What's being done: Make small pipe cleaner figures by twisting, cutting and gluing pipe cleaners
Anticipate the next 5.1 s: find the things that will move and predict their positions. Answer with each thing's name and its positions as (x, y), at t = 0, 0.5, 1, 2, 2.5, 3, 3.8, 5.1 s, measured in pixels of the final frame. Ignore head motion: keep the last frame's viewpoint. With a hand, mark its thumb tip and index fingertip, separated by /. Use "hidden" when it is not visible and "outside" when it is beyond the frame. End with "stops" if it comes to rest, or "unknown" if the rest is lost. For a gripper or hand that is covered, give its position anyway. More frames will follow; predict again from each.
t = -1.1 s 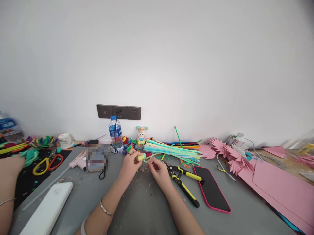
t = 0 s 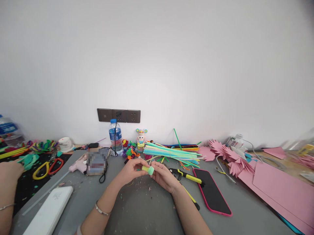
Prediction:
yellow and mint pipe cleaner figure: (148, 170) (148, 166) (147, 162) (151, 162) (152, 161) (149, 163) (149, 164) (145, 162)
left hand: (148, 173)/(149, 168) (148, 167)/(149, 164) (147, 164)/(145, 163) (151, 162)/(147, 166) (151, 164)/(151, 165) (150, 165)/(149, 167) (151, 165)/(149, 166) (148, 164)/(144, 162)
right hand: (152, 165)/(152, 168) (151, 165)/(150, 165) (151, 164)/(149, 165) (150, 165)/(151, 160) (152, 164)/(152, 162) (150, 165)/(149, 159) (151, 163)/(151, 164) (151, 162)/(148, 160)

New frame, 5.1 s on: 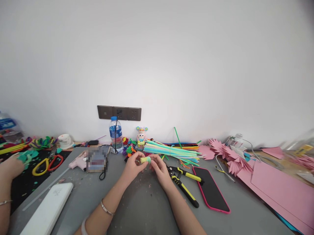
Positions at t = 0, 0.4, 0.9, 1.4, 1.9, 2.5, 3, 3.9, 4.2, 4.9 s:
left hand: (148, 162)/(145, 160) (148, 163)/(146, 161) (148, 164)/(146, 161) (148, 160)/(149, 158) (150, 165)/(148, 151) (149, 162)/(148, 152) (148, 163)/(148, 154) (148, 163)/(147, 162) stops
right hand: (152, 160)/(149, 158) (151, 161)/(149, 157) (150, 162)/(148, 162) (150, 162)/(149, 164) (151, 160)/(151, 163) (151, 161)/(150, 164) (150, 161)/(150, 165) (152, 160)/(151, 163) (152, 161)/(151, 157) (152, 161)/(152, 162)

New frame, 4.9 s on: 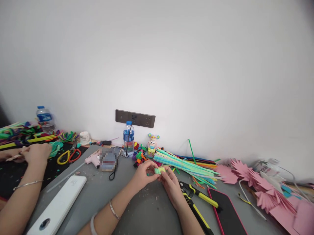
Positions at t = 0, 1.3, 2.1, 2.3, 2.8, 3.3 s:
yellow and mint pipe cleaner figure: (159, 170) (157, 167) (149, 157) stops
left hand: (159, 175)/(159, 170) (157, 171)/(156, 168) (149, 161)/(145, 155) (150, 162)/(146, 156) (149, 160)/(143, 158) (148, 159)/(142, 158)
right hand: (162, 171)/(162, 171) (163, 170)/(161, 173) (169, 167)/(166, 167) (167, 167)/(166, 167) (165, 168)/(164, 168) (162, 169)/(162, 169)

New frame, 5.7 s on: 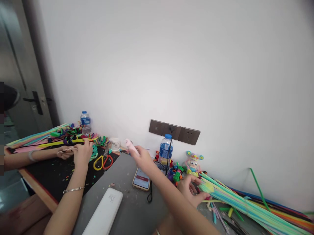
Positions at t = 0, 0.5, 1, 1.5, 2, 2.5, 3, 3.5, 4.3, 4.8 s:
yellow and mint pipe cleaner figure: (207, 188) (203, 186) (201, 183) (200, 180) (203, 182) (198, 180) (199, 181) (199, 180) (202, 182) (205, 187)
pink hot glue gun: (132, 148) (237, 189) (248, 215) (239, 213) (240, 214) (240, 213) (243, 213) (237, 215) (250, 215) (248, 214)
left hand: (91, 147)/(93, 147) (182, 175)/(180, 177) unknown
right hand: (132, 151)/(131, 152) (234, 195)/(223, 211) (246, 219)/(226, 219) (239, 219)/(218, 221) (239, 218)/(219, 220) (239, 218)/(222, 222) (242, 217)/(225, 221) (233, 219)/(214, 217) (249, 215)/(225, 213) (249, 216)/(226, 216)

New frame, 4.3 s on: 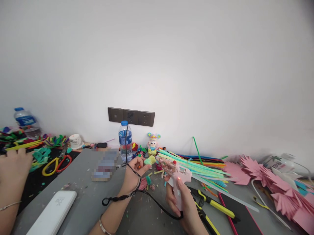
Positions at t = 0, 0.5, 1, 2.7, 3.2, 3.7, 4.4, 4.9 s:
yellow and mint pipe cleaner figure: (150, 161) (152, 164) (149, 161) (163, 172) (159, 169) (152, 164) (159, 174) (158, 176)
pink hot glue gun: (180, 176) (179, 175) (175, 176) (80, 153) (82, 167) (86, 167) stops
left hand: (151, 163)/(142, 170) (153, 167)/(145, 172) (149, 163)/(142, 169) (29, 159)/(22, 167) unknown
right hand: (178, 177)/(165, 180) (178, 177)/(166, 181) (173, 179)/(163, 184) (80, 162)/(87, 153) (85, 176)/(89, 161) (157, 163)/(156, 165) (162, 168)/(158, 170) (162, 170)/(159, 173)

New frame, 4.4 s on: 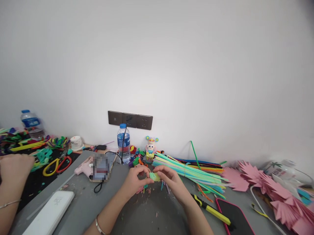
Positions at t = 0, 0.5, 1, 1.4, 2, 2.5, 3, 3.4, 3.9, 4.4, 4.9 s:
yellow and mint pipe cleaner figure: (155, 177) (154, 178) (149, 168) (150, 171) (151, 170) (152, 171) (151, 170) stops
left hand: (155, 180)/(148, 180) (155, 181)/(149, 181) (148, 170)/(146, 166) (150, 173)/(147, 170) (151, 174)/(148, 172) (152, 175)/(149, 173) (151, 175)/(148, 173) stops
right hand: (158, 171)/(154, 172) (157, 173)/(155, 176) (156, 170)/(153, 164) (156, 170)/(152, 168) (156, 169)/(153, 165) (154, 172)/(153, 164) (153, 172)/(153, 163) (153, 172)/(154, 167) (152, 171)/(160, 176) (150, 172)/(161, 183) (150, 171)/(159, 188)

